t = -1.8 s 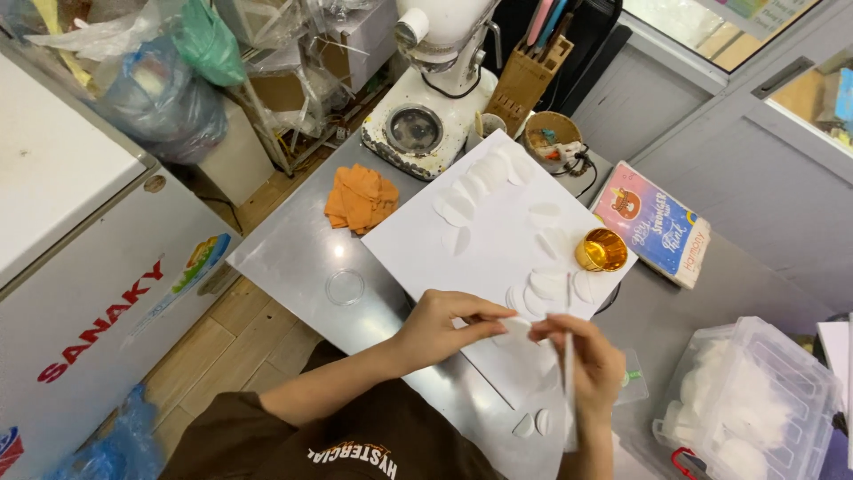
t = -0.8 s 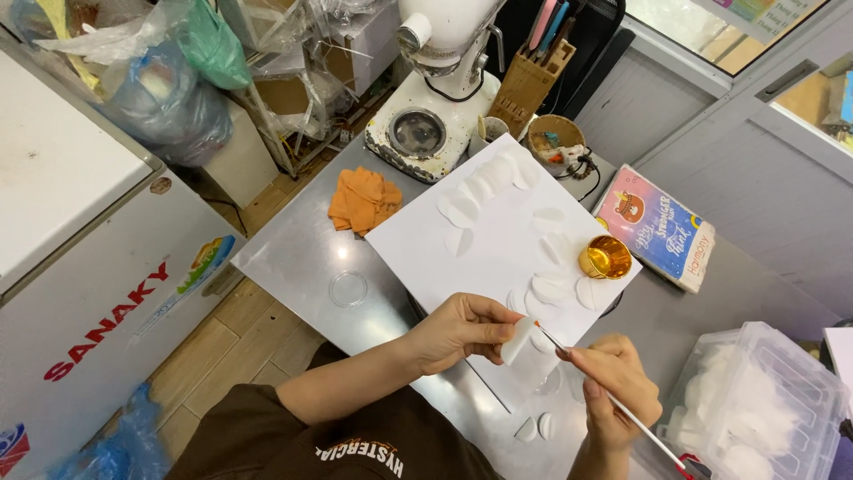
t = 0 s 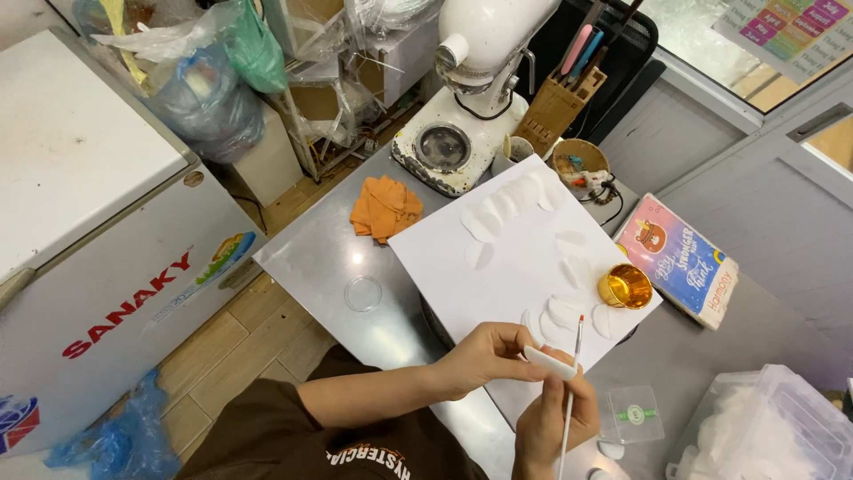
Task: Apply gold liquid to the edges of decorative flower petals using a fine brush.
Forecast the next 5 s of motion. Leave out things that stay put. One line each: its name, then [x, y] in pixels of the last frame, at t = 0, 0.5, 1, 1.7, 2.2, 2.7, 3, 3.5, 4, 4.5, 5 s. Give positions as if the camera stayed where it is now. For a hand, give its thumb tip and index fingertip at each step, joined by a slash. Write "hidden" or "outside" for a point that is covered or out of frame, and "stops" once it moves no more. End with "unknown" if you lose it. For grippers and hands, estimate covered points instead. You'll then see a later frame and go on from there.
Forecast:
fine white-handled brush: [570, 397] [605, 412] [610, 424] [610, 410] [608, 411] [602, 399] stops
white decorative petal: [549, 361] [583, 384] [583, 388] [580, 372] [577, 365] [566, 349] stops
left hand: [537, 367]/[532, 364] [543, 251]/[548, 246] [572, 236]/[574, 231] [556, 245]/[554, 223] [560, 266]/[555, 263] [569, 336]/[564, 345] [568, 334]/[553, 345] [564, 330]/[552, 340] [567, 337]/[543, 331] [565, 345]/[539, 341] [565, 352]/[542, 343]
right hand: [553, 374]/[557, 367] [593, 391]/[599, 389] [595, 396]/[602, 395] [593, 384]/[601, 381] [588, 377]/[596, 372] [575, 361]/[586, 357] [572, 358]/[584, 354] [569, 356]/[583, 353] [576, 363]/[588, 360] [574, 360]/[585, 357] [571, 359]/[581, 355]

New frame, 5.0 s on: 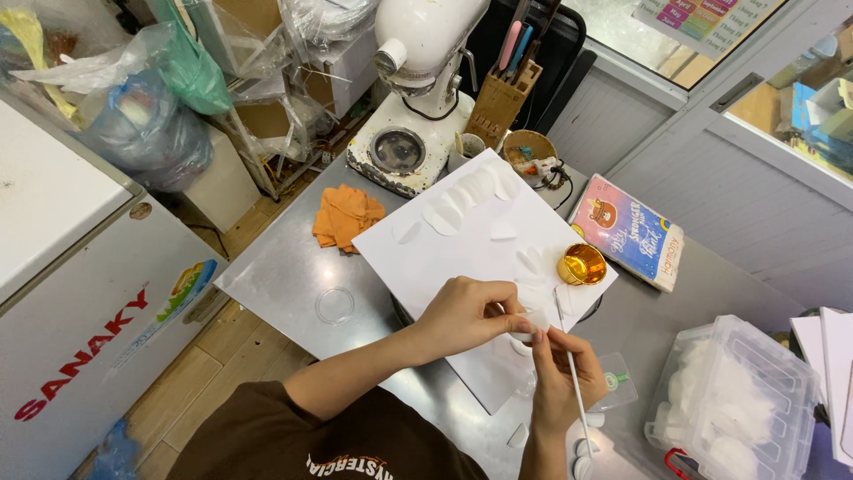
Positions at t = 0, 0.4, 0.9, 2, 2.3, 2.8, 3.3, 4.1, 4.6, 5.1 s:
fine white-handled brush: [573, 371] [574, 371] [575, 375] [569, 374] [568, 380] [573, 380] [578, 391] outside [660, 465] [628, 377]
white decorative petal: [532, 324] [532, 324] [531, 330] [532, 340] [521, 351] [536, 354] [540, 366] [631, 470] hidden hidden
white decorative petal: [409, 233] [409, 233] [409, 233] [409, 233] [409, 233] [409, 233] [409, 233] [409, 233] [409, 233] [392, 223]
left hand: [530, 326]/[509, 321] [529, 328]/[506, 323] [524, 326]/[521, 310] [522, 358]/[541, 327] [522, 332]/[531, 326] [517, 387]/[553, 331] [519, 395]/[557, 351] outside [463, 327]/[472, 307] [408, 229]/[392, 216]
right hand: [539, 333]/[549, 327] [539, 333]/[549, 329] [542, 338]/[553, 332] [541, 344]/[542, 338] [534, 350]/[534, 343] [545, 370]/[547, 357] [551, 381]/[552, 369] [644, 475]/outside [650, 458]/[647, 445] [578, 372]/[573, 360]

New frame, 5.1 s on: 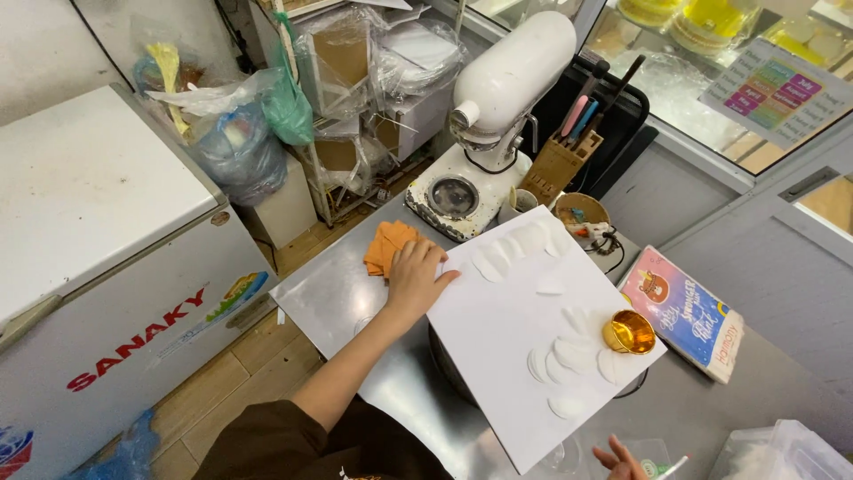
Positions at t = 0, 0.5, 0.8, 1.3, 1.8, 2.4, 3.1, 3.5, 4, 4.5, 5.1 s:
fine white-handled brush: [670, 469] [543, 419] [548, 424] [597, 427] [587, 414] [579, 415] [565, 405] [575, 420] [587, 413] stops
square white board: [540, 333] [523, 315] stops
white decorative petal: [441, 268] [521, 376] [520, 387] [561, 386] [543, 374] [538, 374] [522, 365] [533, 374] [543, 387] stops
white decorative petal: [548, 285] [548, 285] [548, 285] [549, 271] [548, 357] [475, 290] [482, 287] stops
left hand: [456, 276]/[442, 261] [509, 366]/[516, 355] [520, 318]/[523, 308] [546, 280]/[546, 276] [547, 368]/[551, 342] [473, 282]/[468, 270] [501, 324]/[501, 315] [544, 369]/[544, 356] [533, 410]/[533, 396] [523, 403]/[536, 378] [523, 402]/[539, 380]
right hand: [613, 452]/[609, 438] [516, 390]/[534, 366] [531, 391]/[534, 382] [570, 393]/[572, 385] [559, 380]/[557, 368] [553, 383]/[552, 375] [540, 373]/[540, 365] [549, 386]/[542, 375] [567, 389]/[570, 368] [549, 388]/[562, 366] [551, 391]/[557, 373]

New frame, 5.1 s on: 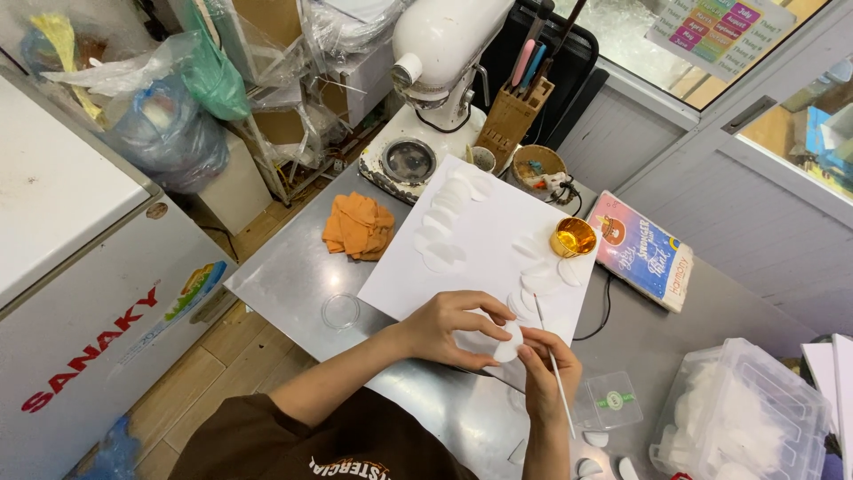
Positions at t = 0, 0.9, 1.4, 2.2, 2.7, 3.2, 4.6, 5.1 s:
fine white-handled brush: [554, 365] [647, 261] [580, 383] [651, 260] [617, 291] [578, 395] [544, 378] [589, 355]
white decorative petal: [508, 343] [467, 313] [498, 343] [487, 343] [476, 340] [505, 364] [499, 385] [501, 327]
white decorative petal: hidden [570, 270] [570, 270] [570, 270] [569, 277] [523, 378] hidden hidden
left hand: [492, 362]/[506, 339] [451, 314]/[467, 300] [477, 335]/[500, 326] [475, 368]/[488, 323] [464, 362]/[476, 324] [489, 361]/[505, 342] [501, 377]/[502, 361] [490, 335]/[493, 317]
right hand: [522, 348]/[526, 330] [616, 236]/[616, 244] [570, 389]/[555, 363] [647, 241]/[639, 245] [585, 287]/[595, 286] [541, 373]/[550, 377] [510, 367]/[520, 366] [580, 325]/[572, 293]

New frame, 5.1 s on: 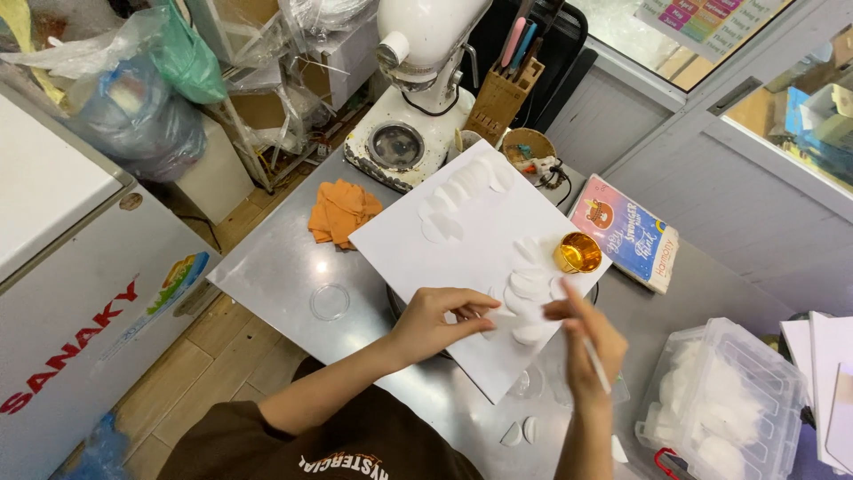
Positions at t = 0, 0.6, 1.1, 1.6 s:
fine white-handled brush: [588, 344] [639, 347] [570, 380] [571, 381]
white decorative petal: [500, 319] [480, 312] [489, 331] [490, 334]
left hand: [489, 327]/[492, 308] [473, 307]/[482, 300] [481, 320]/[494, 312] [481, 323]/[492, 316]
right hand: [579, 315]/[570, 283] [616, 320]/[595, 302] [555, 364]/[545, 345] [554, 366]/[546, 349]

